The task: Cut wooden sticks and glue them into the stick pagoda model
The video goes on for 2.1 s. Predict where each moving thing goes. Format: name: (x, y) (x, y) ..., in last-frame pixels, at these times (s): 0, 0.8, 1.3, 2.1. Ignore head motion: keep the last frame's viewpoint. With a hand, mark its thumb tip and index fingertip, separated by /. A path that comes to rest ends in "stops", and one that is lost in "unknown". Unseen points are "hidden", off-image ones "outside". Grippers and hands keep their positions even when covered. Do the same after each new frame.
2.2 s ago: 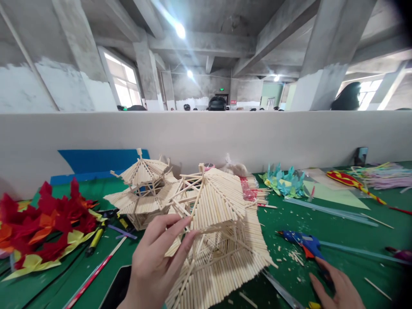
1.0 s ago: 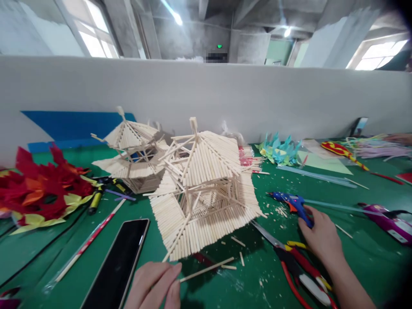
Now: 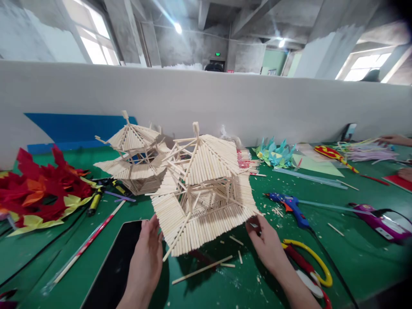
left hand: (151, 218)/(162, 213) (163, 201)/(168, 198) (165, 204)/(171, 201) (178, 218)/(181, 208)
right hand: (250, 225)/(247, 214) (239, 226)/(233, 223) (238, 219)/(230, 208) (235, 197)/(234, 191)

